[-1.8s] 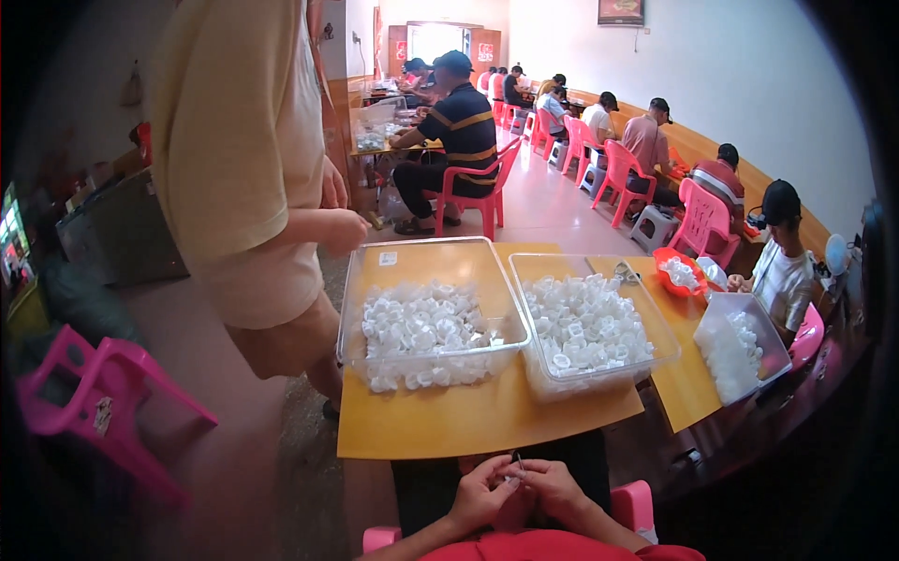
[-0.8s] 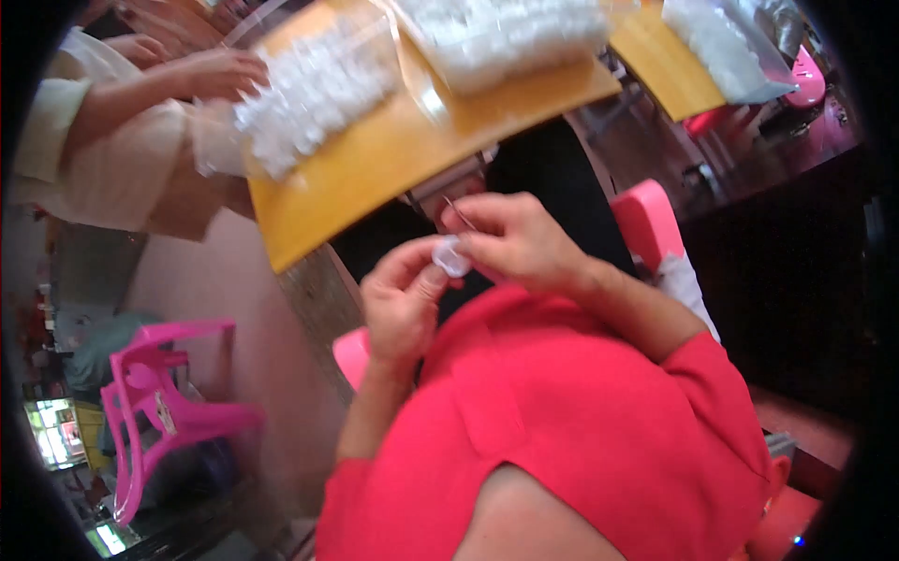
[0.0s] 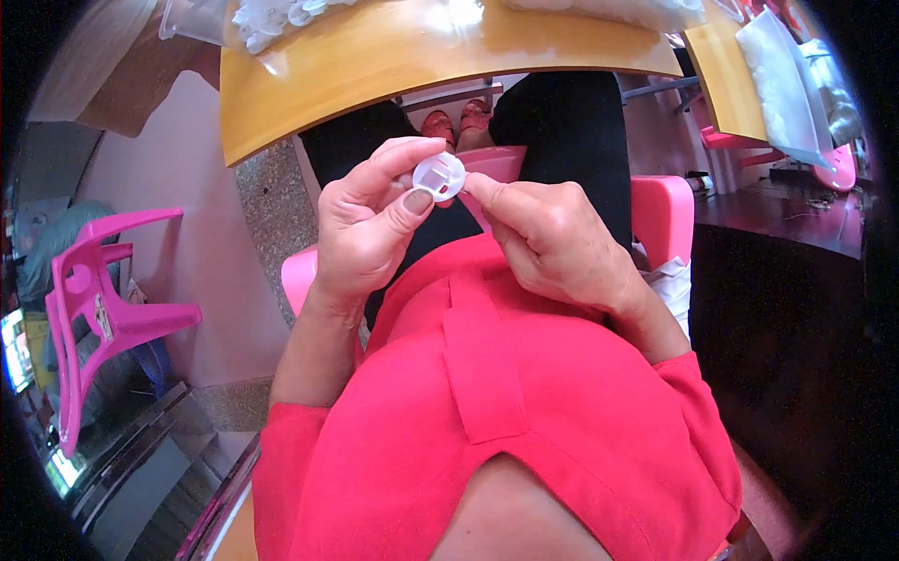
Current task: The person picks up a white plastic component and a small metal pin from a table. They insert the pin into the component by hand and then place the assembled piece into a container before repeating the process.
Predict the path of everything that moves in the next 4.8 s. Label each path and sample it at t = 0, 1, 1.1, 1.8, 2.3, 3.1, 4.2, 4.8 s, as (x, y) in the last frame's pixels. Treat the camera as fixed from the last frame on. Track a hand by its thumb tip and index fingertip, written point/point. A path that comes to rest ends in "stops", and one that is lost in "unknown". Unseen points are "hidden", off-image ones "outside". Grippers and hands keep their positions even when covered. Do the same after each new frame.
thin metal pick tool: (462, 188) (463, 191) (462, 191) (464, 170) (462, 176) (467, 185) (463, 179) (463, 187)
left hand: (431, 198)/(437, 148) (433, 202)/(440, 152) (433, 201)/(441, 151) (435, 193)/(441, 147) (438, 193)/(442, 151) (452, 206)/(456, 165) (441, 197)/(443, 153) (446, 201)/(450, 161)
right hand: (496, 217)/(468, 182) (498, 213)/(462, 180) (497, 215)/(461, 181) (495, 209)/(476, 184) (505, 212)/(482, 167) (505, 218)/(488, 195) (501, 219)/(493, 205) (498, 227)/(491, 207)

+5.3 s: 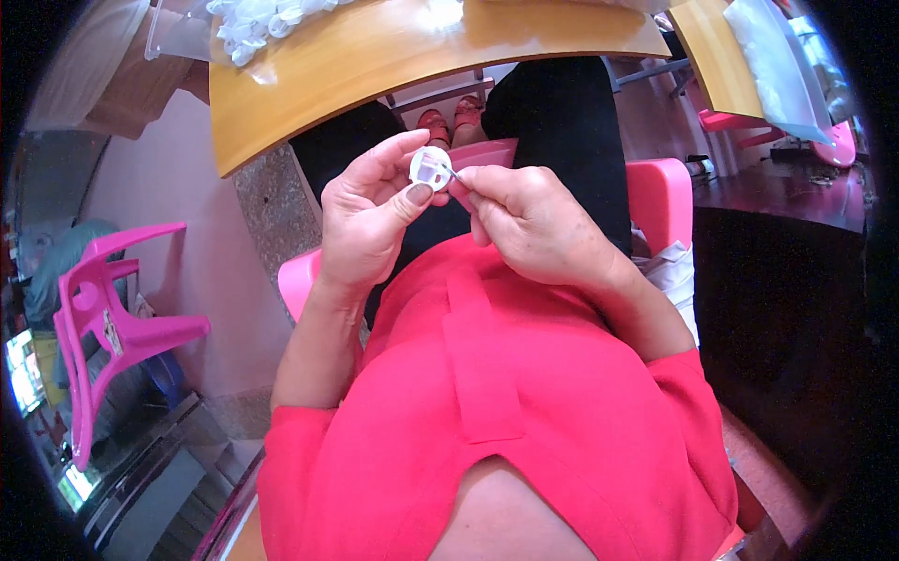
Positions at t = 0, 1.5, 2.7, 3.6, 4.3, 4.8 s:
round white plastic component: (430, 168) (440, 187) (442, 177) (433, 177) outside hidden
thin metal pick tool: (452, 174) hidden (454, 184) hidden (268, 487) (206, 459)
left hand: (430, 188)/(427, 141) (450, 206)/(453, 169) (429, 185)/(444, 151) (432, 176)/(442, 157) outside outside
right hand: (477, 197)/(463, 198) (492, 224)/(486, 202) (492, 211)/(497, 192) (485, 201)/(482, 186) (345, 494)/(298, 465) (288, 454)/(284, 428)

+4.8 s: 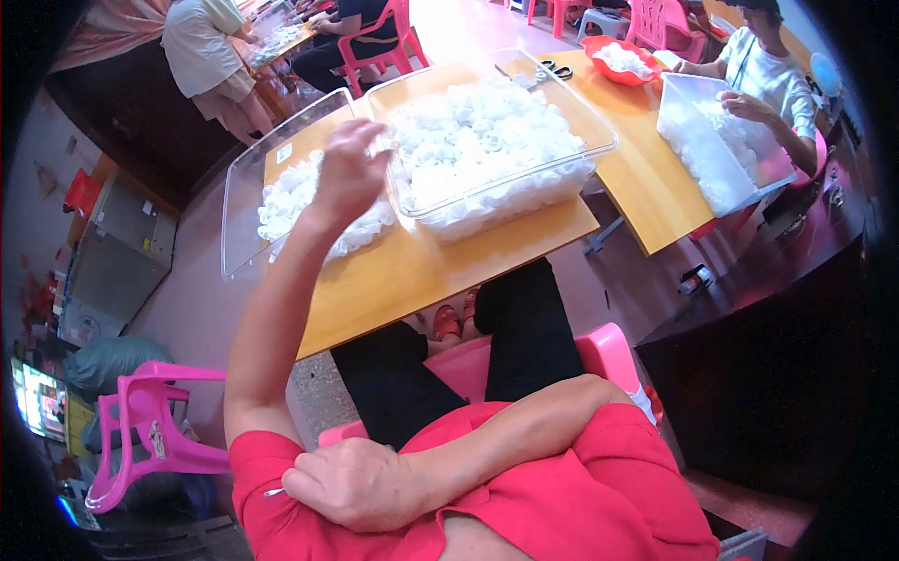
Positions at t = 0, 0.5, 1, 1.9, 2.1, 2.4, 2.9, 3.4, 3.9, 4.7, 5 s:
round white plastic component: hidden hidden (453, 160) (394, 386) (395, 384) (385, 379) (408, 390) (391, 378) (396, 384) (404, 383) (407, 382)
thin metal pick tool: (274, 491) (417, 389) (424, 374) (398, 359) (407, 361) (416, 388) (409, 370) (425, 387) (415, 391) (420, 377) (424, 381)
left hand: (384, 155)/(380, 132) (467, 191)/(469, 178) (457, 169)/(459, 146) (383, 384)/(397, 364) (379, 382)/(392, 362) (375, 387)/(383, 360) (392, 396)/(395, 372) (381, 387)/(385, 360) (387, 395)/(390, 362) (394, 390)/(400, 362) (400, 389)/(405, 364)
right hand: (311, 499)/(312, 487) (438, 400)/(439, 391) (441, 390)/(444, 383) (403, 381)/(404, 383) (402, 383)/(402, 374) (425, 396)/(410, 380) (420, 388)/(420, 383) (434, 395)/(419, 374) (434, 405)/(415, 387) (440, 397)/(424, 382) (448, 401)/(440, 390)

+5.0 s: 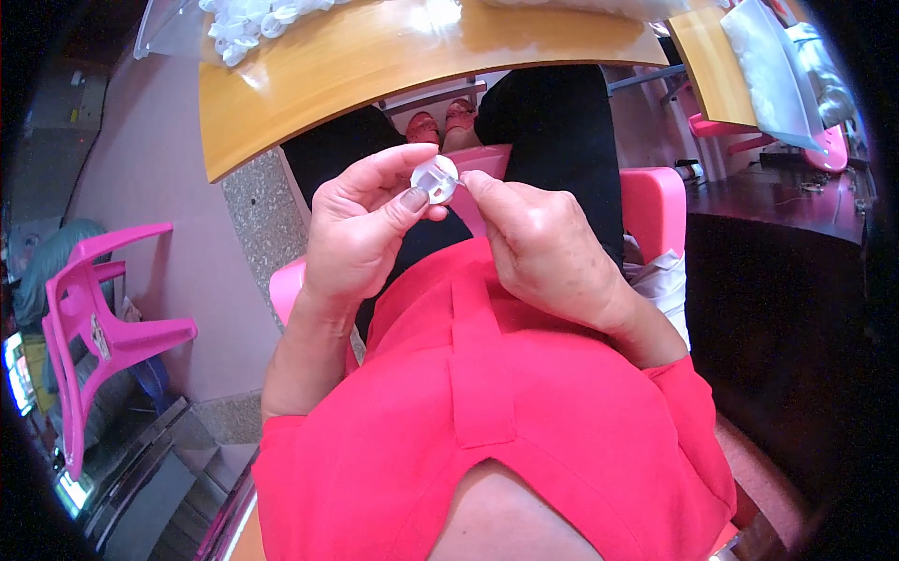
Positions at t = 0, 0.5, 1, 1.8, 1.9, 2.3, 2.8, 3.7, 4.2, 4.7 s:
round white plastic component: (434, 180) (440, 181) (447, 200) (444, 183) (444, 184) (444, 187) (426, 169) (429, 169) (438, 184) (453, 202)
thin metal pick tool: (457, 181) (458, 183) (458, 182) (457, 180) (456, 183) (454, 185) (443, 183) (443, 179) (447, 203) (450, 198)
left hand: (421, 191)/(430, 148) (427, 195)/(436, 152) (444, 216)/(454, 182) (430, 198)/(439, 156) (433, 202)/(439, 159) (434, 204)/(441, 164) (412, 181)/(420, 144) (423, 191)/(421, 145) (435, 197)/(435, 160) (459, 209)/(462, 180)
right hand: (494, 217)/(485, 198) (491, 217)/(477, 186) (503, 229)/(490, 211) (497, 221)/(489, 204) (494, 222)/(488, 211) (497, 228)/(482, 215) (475, 218)/(475, 210) (462, 213)/(462, 207) (476, 219)/(476, 204) (493, 242)/(491, 219)

